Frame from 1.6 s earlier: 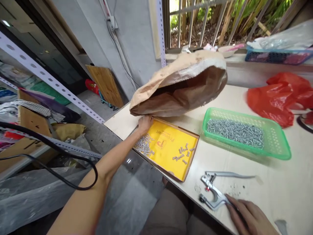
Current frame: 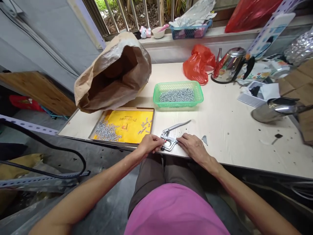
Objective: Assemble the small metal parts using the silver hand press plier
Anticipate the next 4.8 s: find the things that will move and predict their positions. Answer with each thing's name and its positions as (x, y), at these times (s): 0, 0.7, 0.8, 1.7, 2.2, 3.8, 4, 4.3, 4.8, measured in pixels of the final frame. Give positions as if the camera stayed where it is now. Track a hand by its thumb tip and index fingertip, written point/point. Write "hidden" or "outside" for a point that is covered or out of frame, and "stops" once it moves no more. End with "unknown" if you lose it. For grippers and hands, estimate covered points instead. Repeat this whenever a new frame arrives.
silver hand press plier: (172, 139) (177, 138) (179, 137) (179, 136) (186, 132) (174, 135) (170, 135) (161, 134) (150, 126)
left hand: (165, 142)/(163, 145) (171, 147)/(165, 150) (172, 147)/(165, 150) (174, 147)/(166, 149) (181, 143)/(182, 131) (188, 157)/(191, 150) (187, 157)/(189, 153) (179, 146)/(183, 142) (115, 132)/(118, 134)
right hand: (179, 142)/(178, 142) (183, 142)/(181, 142) (182, 144)/(180, 137) (184, 144)/(178, 127) (184, 141)/(177, 124) (166, 146)/(166, 149) unknown

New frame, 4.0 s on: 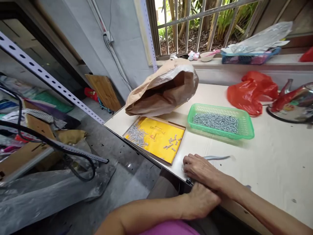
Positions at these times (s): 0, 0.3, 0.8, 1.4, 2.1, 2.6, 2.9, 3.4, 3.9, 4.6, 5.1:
silver hand press plier: (205, 164) (202, 163) (197, 154) (206, 167) (213, 166) (213, 166) (212, 168) (210, 168) (220, 170) (218, 169) (207, 166)
small metal pin: hidden hidden hidden (178, 146) (196, 165) (195, 167) (195, 170) (195, 171) hidden hidden hidden
left hand: (216, 197)/(220, 193) (212, 180)/(218, 178) (146, 137)/(147, 139) (176, 145)/(175, 146) (197, 166)/(193, 168) (196, 170)/(192, 173) (197, 173)/(191, 175) (196, 173)/(190, 176) (214, 177)/(219, 163) (215, 177)/(221, 172) (231, 199)/(230, 183)

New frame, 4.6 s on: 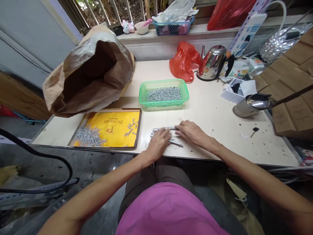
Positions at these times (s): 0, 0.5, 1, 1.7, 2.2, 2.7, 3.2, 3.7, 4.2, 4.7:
silver hand press plier: (169, 136) (160, 138) (158, 144) (159, 138) (165, 137) (166, 135) (166, 136) stops
small metal pin: hidden hidden hidden (100, 126) (158, 141) (159, 143) (160, 144) (161, 147) stops
left hand: (170, 143)/(173, 137) (181, 152)/(180, 142) (125, 149)/(127, 148) (103, 128)/(104, 130) (160, 141)/(157, 144) (162, 144)/(158, 148) (164, 146)/(157, 149) (165, 148)/(157, 153) (165, 148)/(158, 153) (161, 146)/(156, 152)
right hand: (176, 134)/(177, 131) (160, 135)/(160, 136) (146, 124)/(144, 124) (168, 142)/(166, 140) (175, 137)/(175, 140) (176, 137)/(175, 139) (176, 138)/(175, 140) (174, 140)/(174, 139) (175, 143)/(167, 124) (175, 141)/(173, 130)

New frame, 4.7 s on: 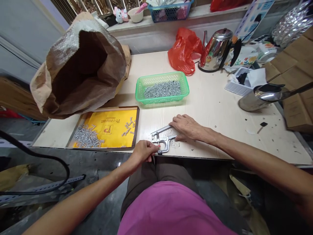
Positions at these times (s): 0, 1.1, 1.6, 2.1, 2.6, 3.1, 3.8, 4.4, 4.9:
silver hand press plier: (165, 137) (169, 130) (158, 134) (158, 139) (159, 140) (157, 138) (163, 135) stops
left hand: (160, 146)/(155, 152) (168, 134)/(171, 128) (174, 144)/(178, 140) (178, 149)/(179, 145) (92, 131)/(96, 133) (90, 130)/(93, 132) (159, 142)/(157, 147) (162, 146)/(156, 152) (162, 147)/(157, 154)
right hand: (175, 139)/(172, 128) (174, 137)/(175, 127) (163, 125)/(163, 125) (136, 137)/(137, 138) (159, 93)/(156, 89) (166, 143)/(164, 142) (176, 135)/(172, 136) (176, 137)/(175, 137) (176, 139)/(165, 119)

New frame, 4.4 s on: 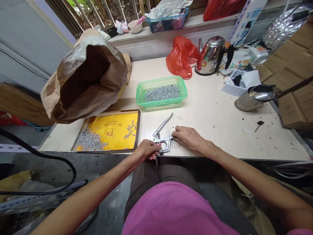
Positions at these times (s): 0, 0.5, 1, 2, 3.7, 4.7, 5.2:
silver hand press plier: (165, 137) (165, 137) (166, 137) (172, 131) (167, 142) (164, 137) (163, 138)
left hand: (163, 147)/(158, 153) (164, 148)/(158, 154) (162, 143)/(159, 146) (172, 136)/(171, 130) (96, 133)/(98, 135) (158, 143)/(153, 148) (161, 148)/(152, 152)
right hand: (176, 138)/(175, 138) (177, 140)/(166, 121) (176, 139)/(174, 129) (176, 134)/(176, 129) unknown

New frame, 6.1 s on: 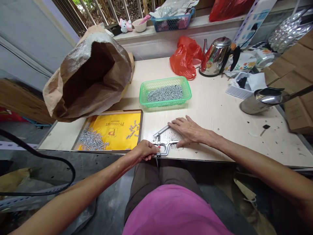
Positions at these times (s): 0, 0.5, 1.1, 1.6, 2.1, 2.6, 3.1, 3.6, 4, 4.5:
silver hand press plier: (165, 140) (167, 140) (174, 137) (176, 136) (165, 134) (165, 137) (163, 143) (161, 142) (163, 140) (163, 139)
left hand: (165, 150)/(155, 154) (161, 146)/(156, 150) (174, 144)/(173, 135) (175, 141)/(175, 134) (176, 145)/(179, 143) (184, 158)/(183, 149) (99, 140)/(102, 142) (100, 141)/(100, 144) (102, 139)/(102, 143) (110, 137)/(111, 139)
right hand: (176, 146)/(168, 124) (177, 145)/(175, 132) (179, 143)/(179, 136) (178, 141)/(180, 134) (178, 120)/(178, 122) (153, 143)/(155, 146) (161, 92)/(163, 92) (171, 145)/(169, 141) (172, 146)/(169, 142) (174, 141)/(174, 143)

